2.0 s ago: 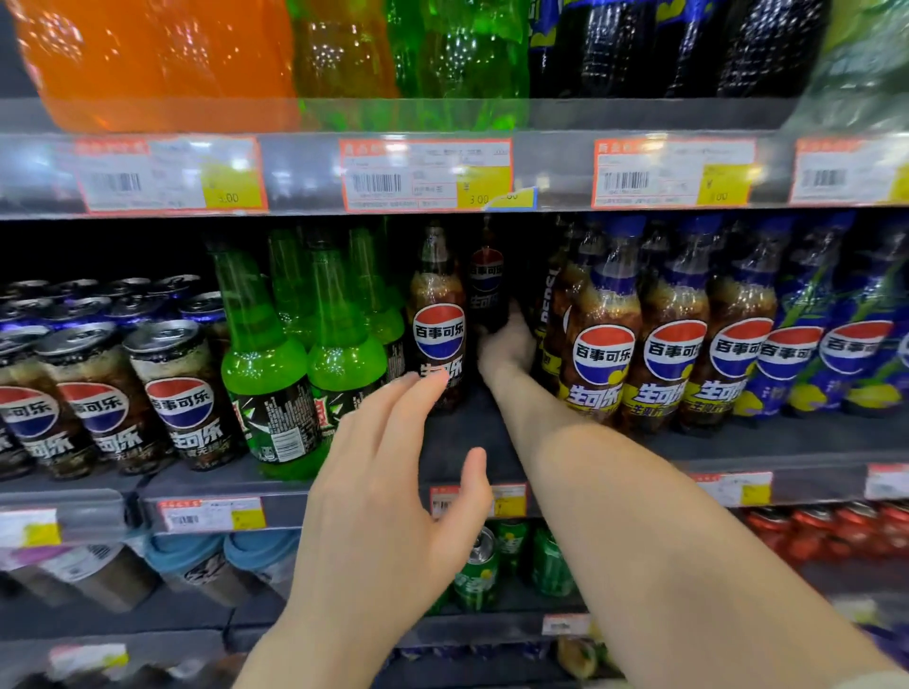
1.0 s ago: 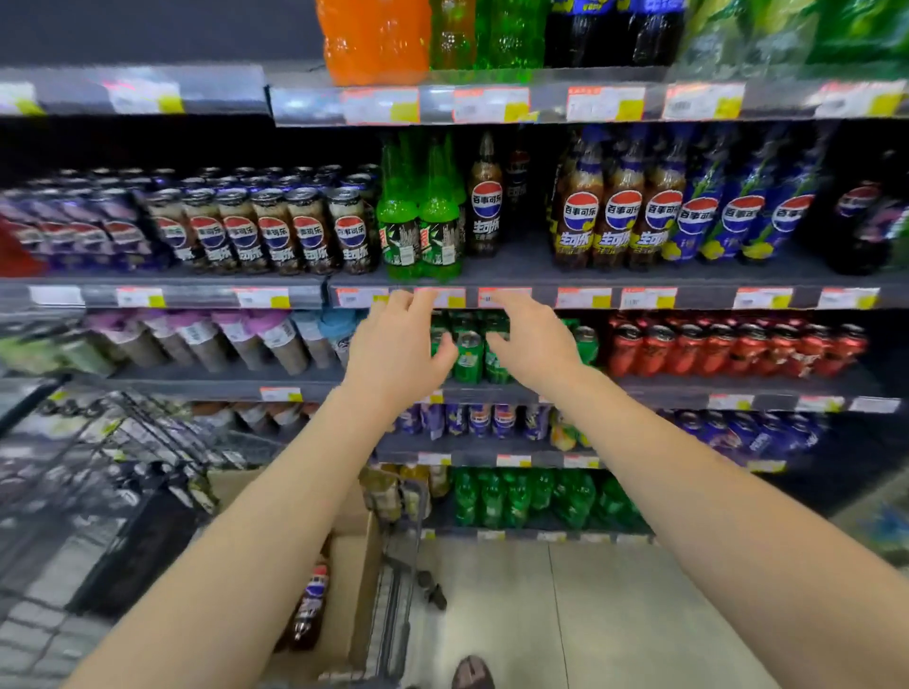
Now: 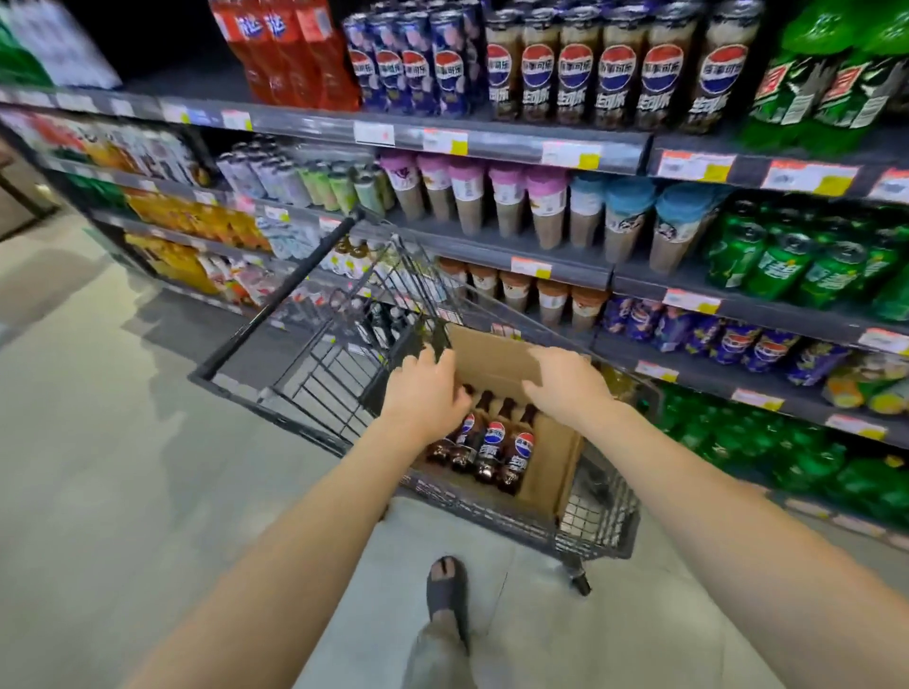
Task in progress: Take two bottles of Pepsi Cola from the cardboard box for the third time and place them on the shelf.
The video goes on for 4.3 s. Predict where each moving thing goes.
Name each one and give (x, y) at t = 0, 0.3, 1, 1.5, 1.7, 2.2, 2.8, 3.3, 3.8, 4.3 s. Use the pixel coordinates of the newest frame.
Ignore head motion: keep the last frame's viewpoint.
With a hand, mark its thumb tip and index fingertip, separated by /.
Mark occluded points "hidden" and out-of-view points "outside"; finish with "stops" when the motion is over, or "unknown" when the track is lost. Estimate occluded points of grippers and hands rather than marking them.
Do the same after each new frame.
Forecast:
Pepsi bottle with black cap: (518, 452) (518, 452) (518, 452) (518, 448) (520, 446) (523, 447) (530, 388) (577, 274) outside outside
Pepsi bottle with black cap: (494, 442) (494, 442) (494, 442) (495, 440) (496, 442) (500, 442) (493, 370) (521, 237) (763, 157) outside
left hand: (463, 386)/(447, 368) (447, 373)/(440, 359) (491, 418)/(485, 401) (507, 440)/(492, 424) (509, 442)/(494, 426) (506, 453)/(499, 424) (501, 385)/(497, 352) (539, 254)/(533, 197) (796, 180)/(781, 60) outside
right hand: (523, 378)/(528, 344) (492, 372)/(509, 353) (517, 430)/(526, 433) (506, 443)/(522, 442) (507, 440)/(527, 439) (511, 446)/(526, 442) (514, 393)/(542, 383) (552, 278)/(614, 247) (860, 178)/outside outside

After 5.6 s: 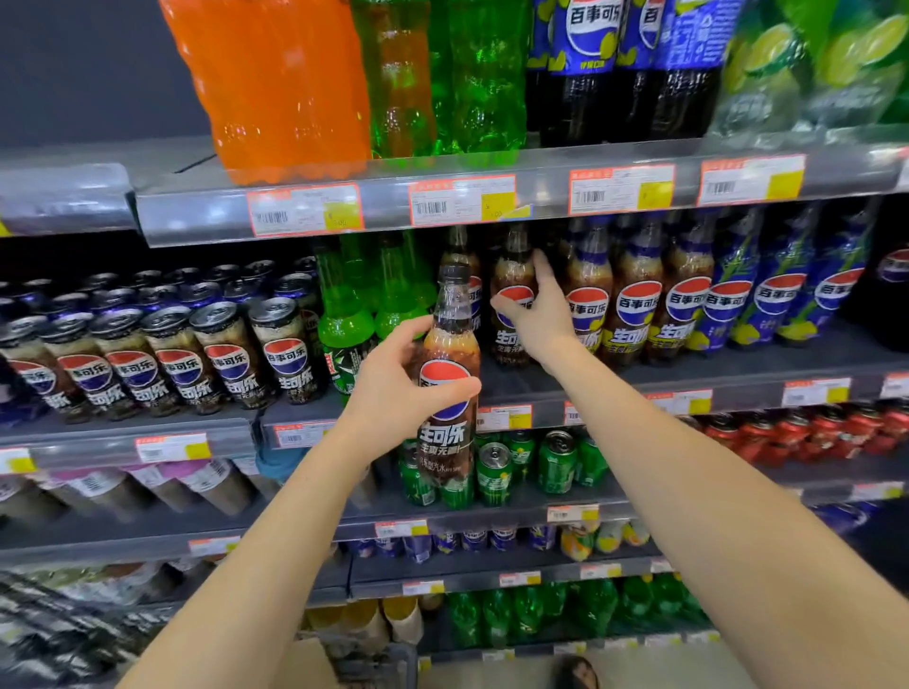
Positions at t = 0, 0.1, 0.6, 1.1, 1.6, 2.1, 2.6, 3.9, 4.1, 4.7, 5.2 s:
Pepsi bottle with black cap: (513, 298) (513, 298) (513, 296) (507, 283) (501, 266) (500, 259) (509, 260) hidden hidden hidden hidden
Pepsi bottle with black cap: (447, 386) (451, 386) (462, 377) (464, 366) (461, 358) (471, 356) (488, 344) (511, 291) (506, 284) stops
left hand: (476, 384)/(436, 316) (478, 384)/(437, 317) (488, 380)/(450, 318) (485, 372)/(446, 309) (477, 363)/(442, 303) (487, 363)/(453, 305) (517, 342)/(469, 284) (471, 328)/(453, 289) (473, 332)/(455, 296) (463, 335)/(448, 301) (472, 377)/(460, 335)
right hand: (495, 298)/(537, 252) (495, 306)/(539, 251) (498, 341)/(542, 290) (495, 320)/(535, 283) (495, 300)/(525, 265) (503, 300)/(527, 264) (516, 349)/(503, 332) (494, 330)/(535, 288) (493, 325)/(531, 283) (495, 312)/(530, 275) (506, 364)/(513, 338)

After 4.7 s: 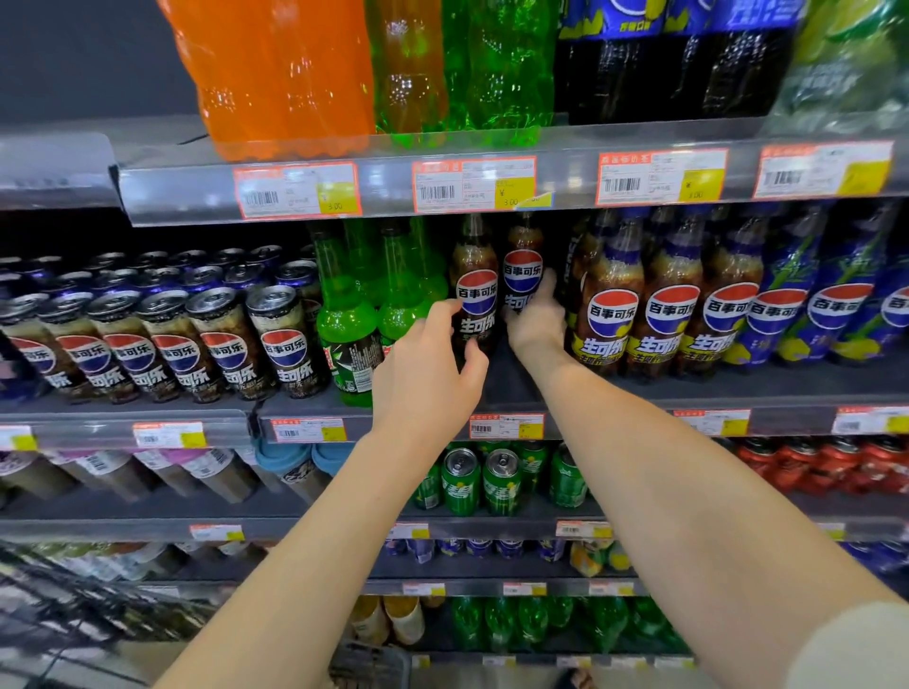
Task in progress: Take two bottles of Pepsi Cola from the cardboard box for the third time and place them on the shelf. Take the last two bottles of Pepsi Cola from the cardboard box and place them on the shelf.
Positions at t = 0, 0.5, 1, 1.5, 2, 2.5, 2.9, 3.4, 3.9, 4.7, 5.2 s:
Pepsi bottle with black cap: hidden hidden hidden hidden outside outside outside outside outside outside (112, 634)
left hand: (471, 337)/(457, 298) (477, 384)/(468, 336) (422, 542)/(407, 475) outside outside outside outside outside outside outside outside/(79, 597)
right hand: (511, 311)/(551, 272) (518, 369)/(528, 340) (475, 527)/(479, 460) outside outside outside outside outside outside outside outside/(241, 598)

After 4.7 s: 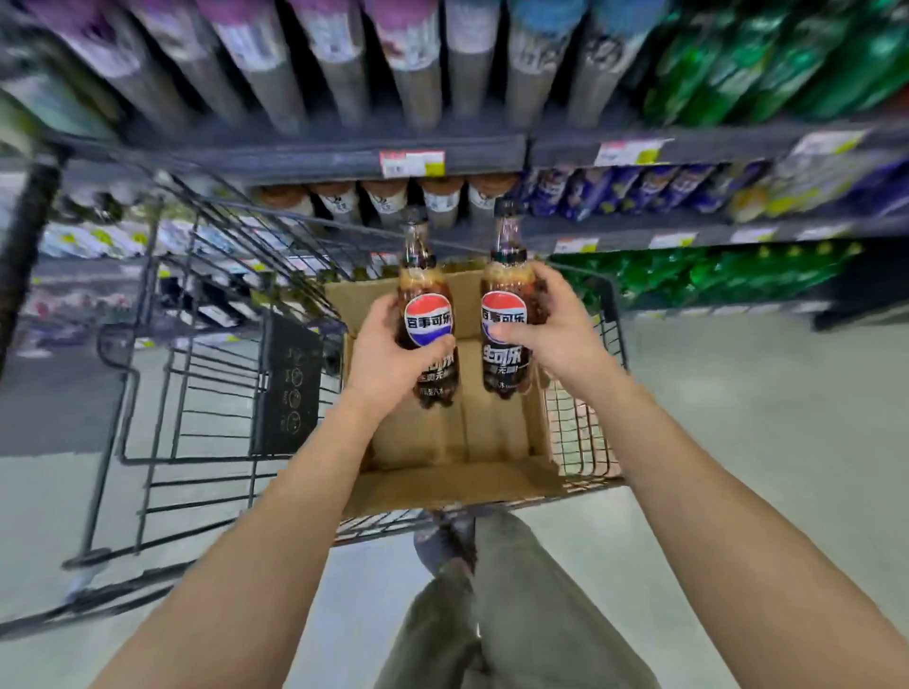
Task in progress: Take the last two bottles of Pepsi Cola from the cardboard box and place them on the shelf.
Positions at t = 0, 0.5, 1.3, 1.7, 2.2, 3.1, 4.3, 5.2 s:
Pepsi bottle with black cap: (507, 310) outside outside outside outside outside outside outside
Pepsi bottle with black cap: (426, 315) (682, 82) outside outside outside outside outside outside
left hand: (452, 347)/(408, 301) (758, 162)/outside outside outside outside outside outside outside
right hand: (485, 337)/(522, 272) (883, 120)/outside outside outside outside outside outside outside

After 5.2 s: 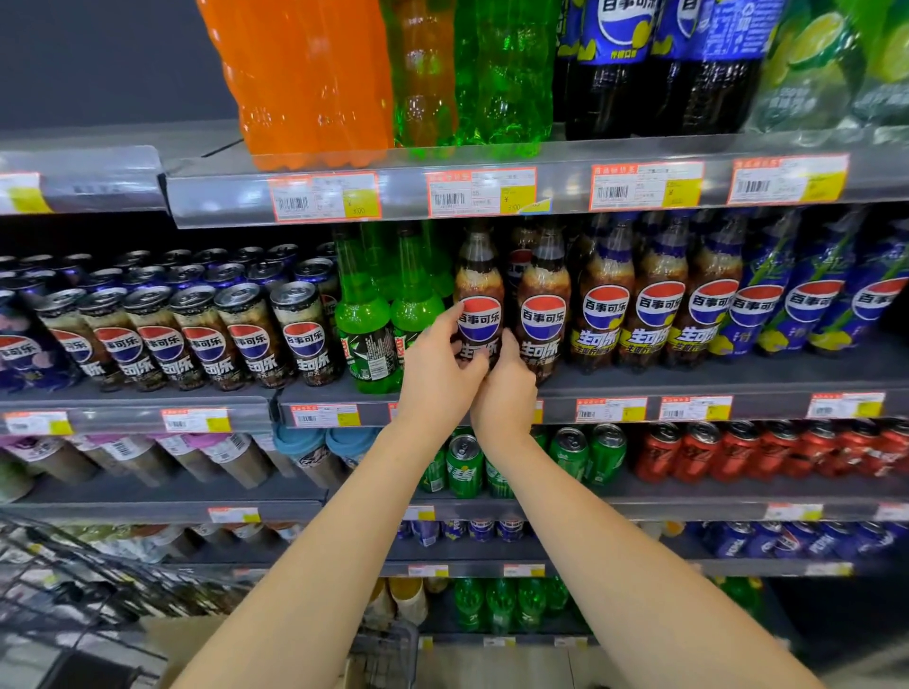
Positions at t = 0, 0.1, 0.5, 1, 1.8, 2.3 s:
left hand: (481, 350)/(458, 299) (481, 352)/(460, 301) (482, 357)/(460, 310) (483, 361)/(461, 308) (503, 383)/(479, 315) (507, 396)/(479, 324)
right hand: (482, 359)/(509, 327) (481, 357)/(508, 327) (527, 361)/(555, 346) (516, 353)/(550, 332) (521, 356)/(555, 342) (522, 357)/(560, 343)

